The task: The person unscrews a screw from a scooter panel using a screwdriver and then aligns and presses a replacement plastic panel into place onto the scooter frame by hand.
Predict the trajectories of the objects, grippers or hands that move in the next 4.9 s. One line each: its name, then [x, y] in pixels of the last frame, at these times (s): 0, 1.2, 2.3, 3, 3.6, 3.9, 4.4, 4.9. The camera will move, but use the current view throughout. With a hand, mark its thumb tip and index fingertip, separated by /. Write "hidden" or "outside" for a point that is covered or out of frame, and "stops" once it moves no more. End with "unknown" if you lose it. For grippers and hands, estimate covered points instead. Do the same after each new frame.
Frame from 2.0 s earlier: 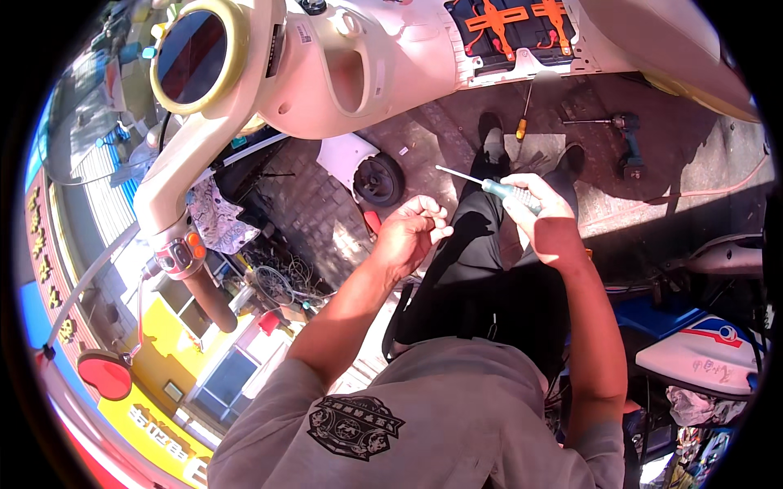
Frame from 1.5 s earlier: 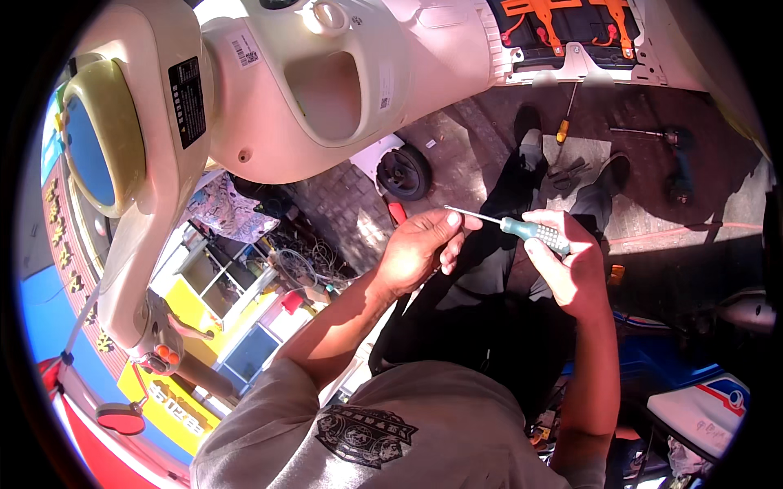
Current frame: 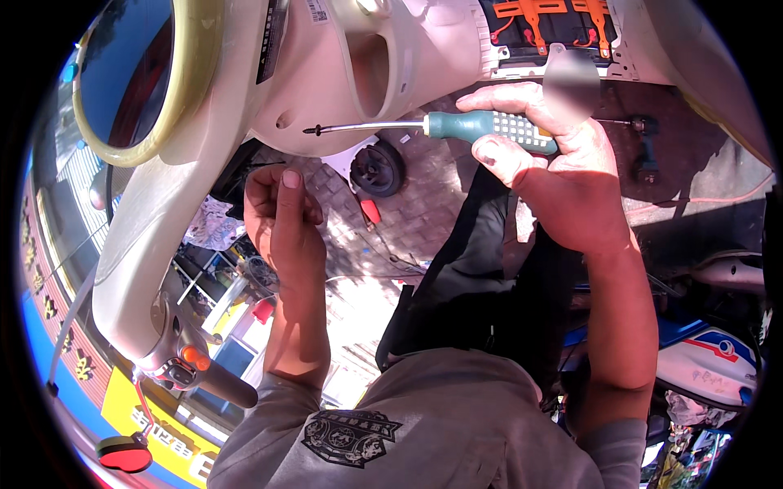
green-handled screwdriver: [443, 125] [354, 94] [356, 92] [334, 93] [334, 91] [329, 87] [337, 93] [324, 91]
left hand: [287, 174]/[290, 169] [306, 138]/[290, 125] [312, 140]/[292, 121] [313, 137]/[293, 117] [313, 136]/[291, 111] [311, 129]/[299, 117] stops
right hand: [480, 154]/[472, 113] [403, 99]/[385, 55] [384, 85]/[387, 26] [363, 92]/[380, 53] [352, 80]/[395, 49] [350, 77]/[385, 45] [366, 81]/[390, 44] [364, 88]/[386, 46]

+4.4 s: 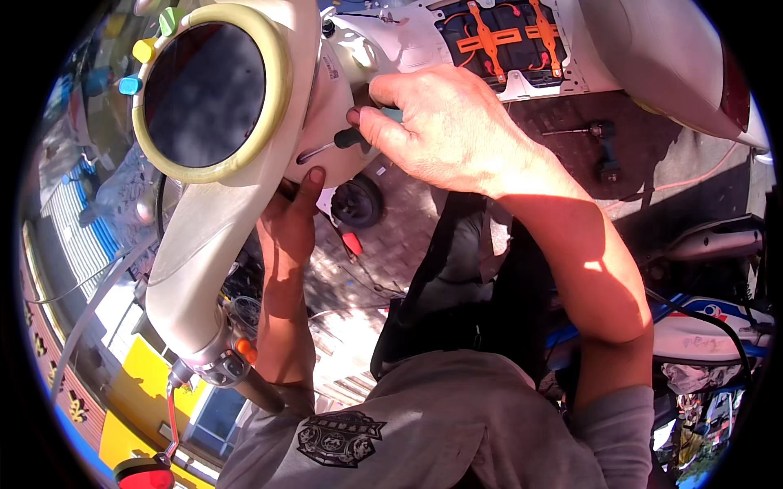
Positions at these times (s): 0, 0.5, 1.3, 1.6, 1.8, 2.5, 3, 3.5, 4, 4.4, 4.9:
green-handled screwdriver: [349, 137] [341, 135] [528, 96] [502, 178] [496, 177] [492, 194] [591, 276] [499, 370] hidden hidden hidden
left hand: [320, 163]/[304, 162] [318, 161]/[305, 160] [369, 192]/[364, 193] [404, 142]/[395, 142] [431, 142]/[430, 141] [446, 166]/[448, 163] [400, 277]/[403, 273] [359, 360]/[359, 351] [332, 366]/[333, 354] [319, 358]/[318, 346] [303, 361]/[305, 353]
right hand: [373, 128]/[386, 97] [372, 134]/[384, 100] [544, 113]/[537, 104] [511, 181]/[508, 185] [504, 184]/[500, 186] [499, 201]/[497, 199] [579, 278]/[586, 273] [488, 372]/[498, 363] [419, 375]/[432, 360] [392, 345]/[401, 315] [375, 343]/[380, 324]

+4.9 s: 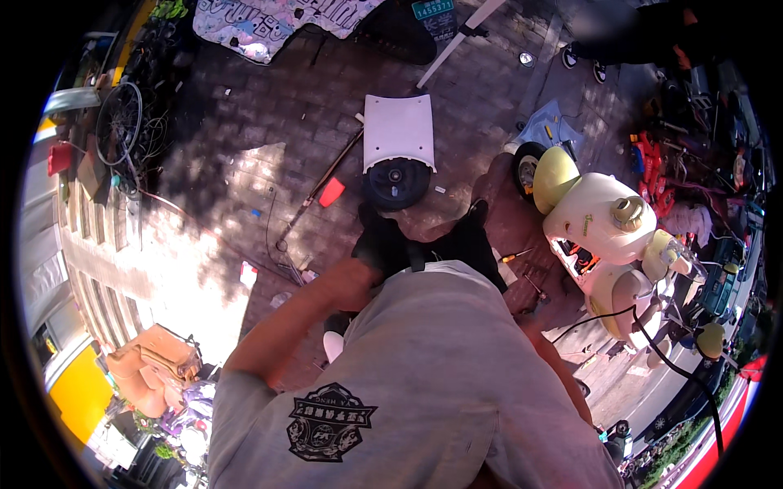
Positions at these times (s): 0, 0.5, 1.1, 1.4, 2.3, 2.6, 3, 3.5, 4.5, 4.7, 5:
green-handled screwdriver: hidden hidden [396, 173] [415, 187] [554, 328] [529, 353] [530, 378] [517, 379] [510, 377] [512, 373] [512, 366]
curved white plastic panel: [399, 130] [399, 130] [398, 128] [398, 141] [495, 236] [495, 271] [515, 300] [502, 302] [503, 300] [502, 296] [499, 293]
left hand: [373, 298]/[372, 288] [339, 229]/[338, 223] [358, 260]/[357, 254] [363, 252]/[362, 248] [385, 183]/[397, 170] [387, 215]/[399, 203] [429, 241]/[441, 227] [414, 239]/[422, 232] [413, 233]/[422, 229] [411, 232]/[421, 228] [408, 240]/[413, 230]
right hand: [503, 328]/[504, 316] [460, 335]/[461, 334] [406, 152]/[403, 157] [421, 164]/[422, 168] [540, 308]/[540, 301] [519, 349]/[521, 336] [524, 378]/[526, 365] [511, 379]/[514, 365] [503, 377]/[508, 362] [505, 373]/[509, 359] [506, 365]/[511, 351]

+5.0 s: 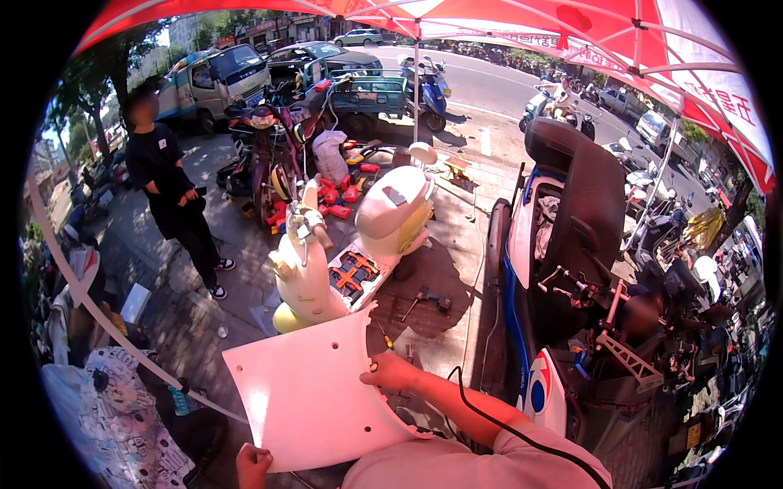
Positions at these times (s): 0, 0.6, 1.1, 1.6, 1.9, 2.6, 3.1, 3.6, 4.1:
green-handled screwdriver: [373, 367] [377, 355] [371, 347] [356, 356] hidden hidden hidden hidden hidden
curved white plastic panel: [312, 394] [320, 390] [309, 379] [304, 387] [305, 394] [302, 401] [297, 409] [299, 405] [266, 399]
left hand: [270, 458]/[266, 454] [287, 461]/[283, 458] [275, 447]/[265, 445] [267, 451]/[263, 452] [271, 457]/[266, 454] [275, 459]/[263, 448] [268, 460]/[256, 452] [273, 464]/[271, 457] [257, 471]/[254, 461]
right hand: [363, 378]/[364, 371] [370, 365]/[370, 359] [363, 359]/[364, 355] [352, 370]/[348, 359] [362, 394]/[352, 377] [368, 378]/[356, 372] [358, 382]/[347, 379] [354, 385]/[344, 378] [337, 380]/[335, 393]

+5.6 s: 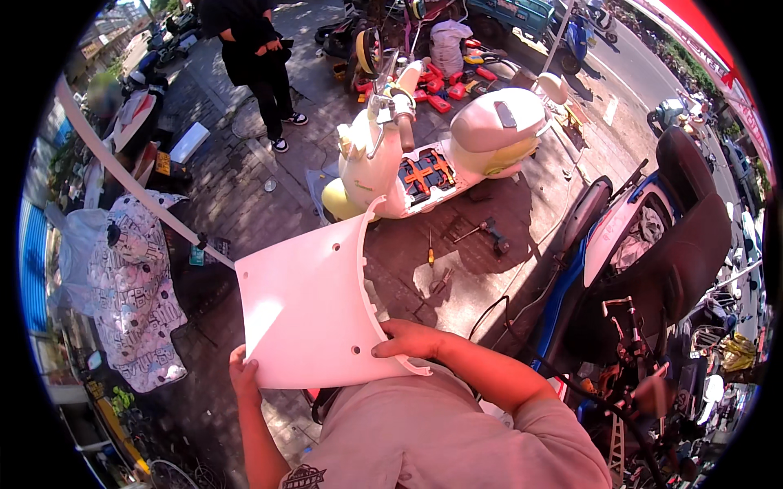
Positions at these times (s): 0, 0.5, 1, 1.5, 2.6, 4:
curved white plastic panel: [312, 308] [285, 275] [250, 201] [250, 157] [278, 85] [281, 96]
left hand: [255, 361]/[252, 351] [235, 321]/[233, 315] [211, 236]/[209, 235] [214, 195]/[213, 195] [264, 116]/[266, 123] [269, 108]/[274, 111]
right hand: [377, 353]/[365, 341] [324, 296]/[322, 296] [260, 219]/[267, 221] [251, 172]/[258, 173] [232, 92]/[248, 95] [254, 89]/[260, 98]

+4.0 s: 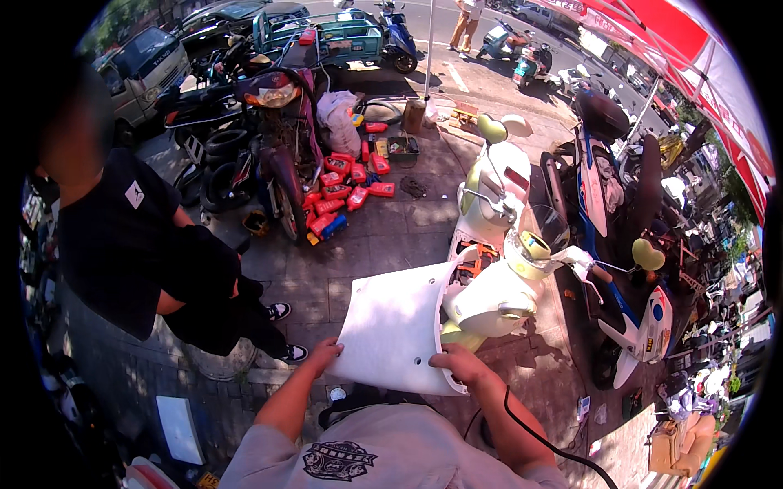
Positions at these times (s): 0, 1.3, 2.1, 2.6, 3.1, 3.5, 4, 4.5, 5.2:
curved white plastic panel: [391, 328] [373, 341] [366, 294] [361, 205] [374, 191] [393, 199] [376, 253] [364, 299] [374, 315]
left hand: [342, 347]/[344, 344] [306, 340]/[305, 336] [303, 279]/[300, 279] [319, 180]/[317, 178] [344, 160]/[343, 159] [373, 164]/[375, 163] [380, 216]/[380, 216] [380, 269]/[382, 265] [395, 292]/[393, 291]
right hand: [432, 360]/[427, 359] [420, 360]/[412, 364] [408, 310]/[398, 316] [378, 227]/[372, 228] [386, 208]/[379, 213] [392, 215]/[387, 216] [359, 267]/[357, 266] [352, 325]/[348, 320] [368, 349]/[367, 343]

